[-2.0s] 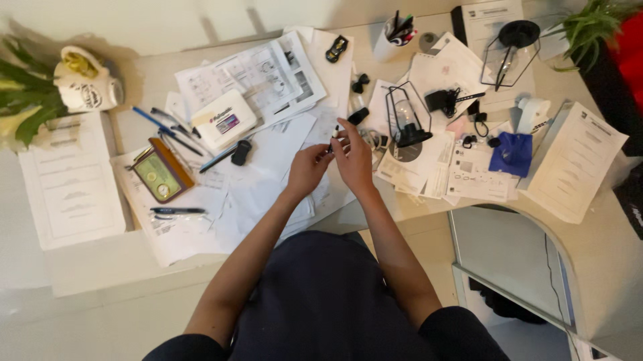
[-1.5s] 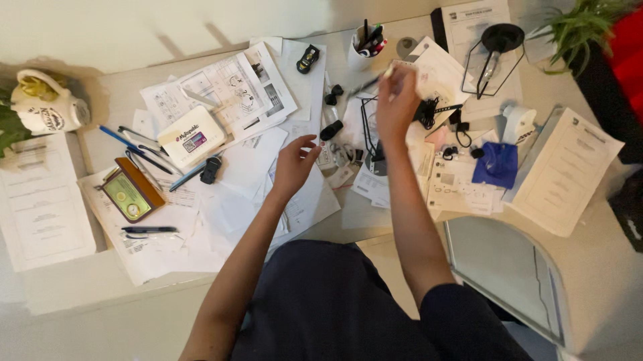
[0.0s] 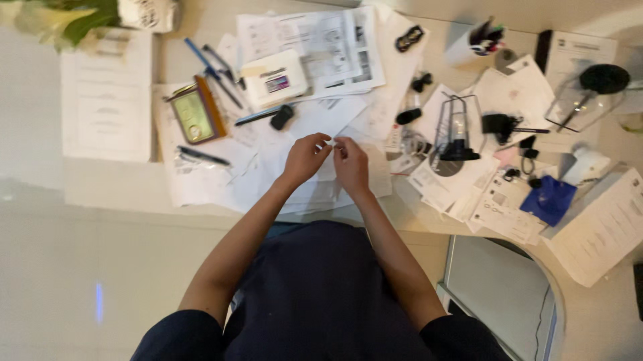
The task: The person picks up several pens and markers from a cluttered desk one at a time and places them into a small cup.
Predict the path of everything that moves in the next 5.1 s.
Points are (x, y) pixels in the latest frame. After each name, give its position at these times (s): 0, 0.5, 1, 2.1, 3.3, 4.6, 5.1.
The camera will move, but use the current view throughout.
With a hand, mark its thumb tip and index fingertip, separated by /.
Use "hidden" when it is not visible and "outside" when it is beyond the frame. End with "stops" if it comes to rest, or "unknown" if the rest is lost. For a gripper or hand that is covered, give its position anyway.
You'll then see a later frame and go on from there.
grey and white pen with black tip: (201, 162) (201, 162) (197, 162) (273, 150) (463, 74) hidden hidden
left hand: (329, 147)/(329, 139) (228, 160)/(225, 153) (185, 162)/(185, 158) (244, 148)/(245, 143) (453, 86)/(457, 70) (354, 123)/(351, 111) (292, 158)/(291, 150)
right hand: (336, 148)/(336, 140) (239, 168)/(236, 160) (214, 172)/(207, 161) (287, 161)/(284, 150) (479, 59)/(483, 55) (435, 95)/(438, 87) (301, 164)/(301, 156)

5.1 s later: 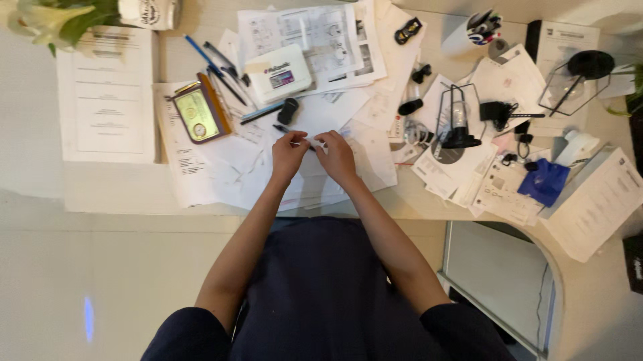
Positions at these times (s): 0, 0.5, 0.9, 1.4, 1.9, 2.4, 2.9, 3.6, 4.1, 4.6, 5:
black click pen: (292, 135) (291, 142) (299, 143) (347, 126) (415, 101) (509, 15) hidden hidden hidden hidden hidden
left hand: (307, 142)/(306, 135) (281, 155)/(280, 148) (292, 150)/(291, 149) (345, 131)/(344, 126) (401, 120)/(397, 115) (429, 85)/(424, 71) (417, 83)/(411, 74) (372, 112)/(370, 105) (265, 127)/(263, 120) (248, 127)/(251, 125) (249, 126)/(251, 119)
right hand: (317, 148)/(318, 140) (304, 153)/(304, 146) (307, 155)/(309, 150) (346, 142)/(344, 138) (411, 103)/(424, 87) (523, 16)/(536, 6) (487, 4)/(490, 1) (405, 83)/(404, 79) (295, 133)/(292, 130) (284, 150)/(281, 146) (284, 158)/(281, 153)

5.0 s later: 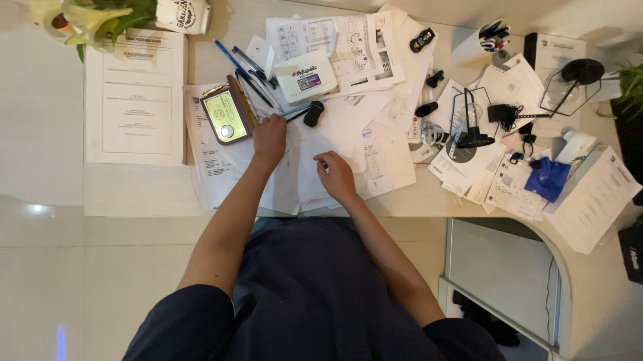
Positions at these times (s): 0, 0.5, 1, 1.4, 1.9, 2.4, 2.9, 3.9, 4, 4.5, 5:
thin black pencil: (296, 115) (293, 126) (325, 132) (434, 99) (546, 10) (502, 18) hidden hidden hidden hidden hidden
left hand: (278, 134)/(281, 127) (275, 146)/(277, 145) (318, 152)/(317, 148) (371, 110)/(373, 114) (438, 92)/(433, 92) (423, 101)/(418, 100) (391, 112)/(387, 110) (283, 133)/(284, 126) (282, 134)/(284, 127) (281, 129)/(282, 129) (282, 140)/(281, 137)
right hand: (319, 165)/(316, 160) (322, 159)/(318, 155) (334, 149)/(324, 132) (428, 96)/(429, 91) (548, 9)/(550, 7) (514, 14)/(515, 14) (511, 36)/(524, 22) (330, 152)/(330, 140) (332, 154)/(332, 141) (338, 159)/(338, 150) (340, 148)/(338, 141)

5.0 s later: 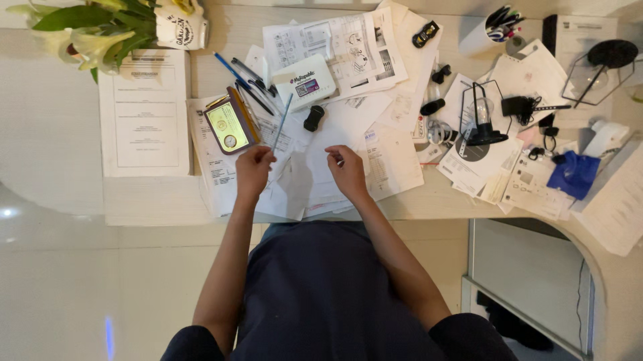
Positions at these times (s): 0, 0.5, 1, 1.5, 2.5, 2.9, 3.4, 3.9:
light blue pencil: (281, 124) (360, 125) (559, 14) (513, 9) (494, 21) hidden hidden hidden
left hand: (272, 152)/(272, 149) (335, 150)/(336, 146) (391, 132)/(387, 121) (389, 133)/(385, 126) (387, 130)/(382, 123) (371, 133)/(367, 126) (283, 134)/(279, 128) (250, 130)/(251, 126)
right hand: (329, 157)/(327, 150) (366, 113)/(366, 108) (582, 14)/(585, 7) (517, 5)/(518, 2) (499, 19)/(500, 17) (478, 64)/(486, 48) (318, 151)/(314, 140) (264, 125)/(260, 116)

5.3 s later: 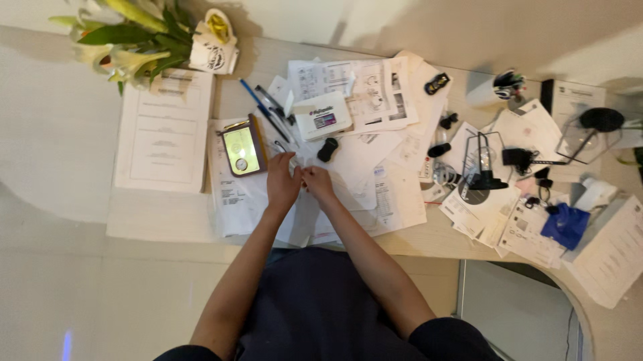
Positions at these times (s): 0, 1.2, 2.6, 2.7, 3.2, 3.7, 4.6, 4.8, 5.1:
white pen with dark clip: (287, 154) (413, 187) (601, 75) (596, 74) (581, 73) (548, 80) hidden hidden hidden
left hand: (298, 169)/(293, 155) (399, 197)/(398, 185) (508, 130)/(501, 119) (509, 128)/(502, 118) (501, 128)/(493, 119) (484, 132)/(478, 124) (424, 168)/(420, 161) (399, 174)/(395, 166) (360, 172)/(356, 165)
right hand: (301, 171)/(300, 175) (413, 192)/(418, 183) (594, 75)/(605, 68) (587, 73)/(597, 66) (562, 73)/(563, 71) (530, 83)/(533, 80) (456, 159)/(467, 142) (423, 166)/(429, 152) (371, 177)/(373, 164)

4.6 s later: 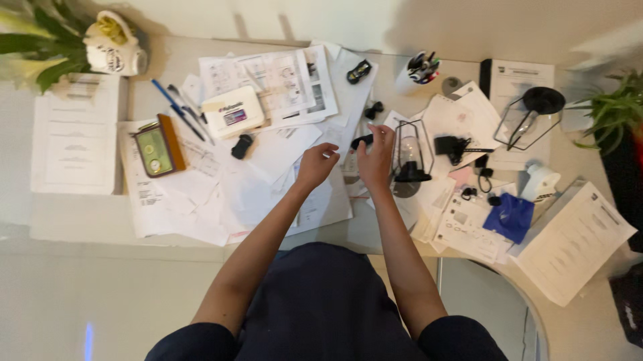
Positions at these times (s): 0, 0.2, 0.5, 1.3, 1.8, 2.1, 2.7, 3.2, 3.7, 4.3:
white pen with blue clip: (200, 127) (200, 127) (200, 127) (200, 127) (192, 134) (199, 139) (225, 147) (272, 149) (337, 155) (398, 131)
left hand: (337, 155)/(336, 148) (313, 162)/(312, 155) (273, 162)/(272, 156) (182, 155)/(179, 145) (181, 160)/(179, 151) (183, 159)/(181, 153) (210, 163)/(208, 156) (258, 168)/(256, 159) (319, 168)/(323, 160) (385, 147)/(385, 138)
right hand: (362, 144)/(370, 127) (330, 153)/(333, 138) (281, 166)/(280, 153) (195, 160)/(190, 139) (189, 162)/(186, 151) (194, 168)/(188, 160) (214, 175)/(218, 168) (259, 169)/(264, 162) (340, 154)/(344, 152) (414, 130)/(417, 124)

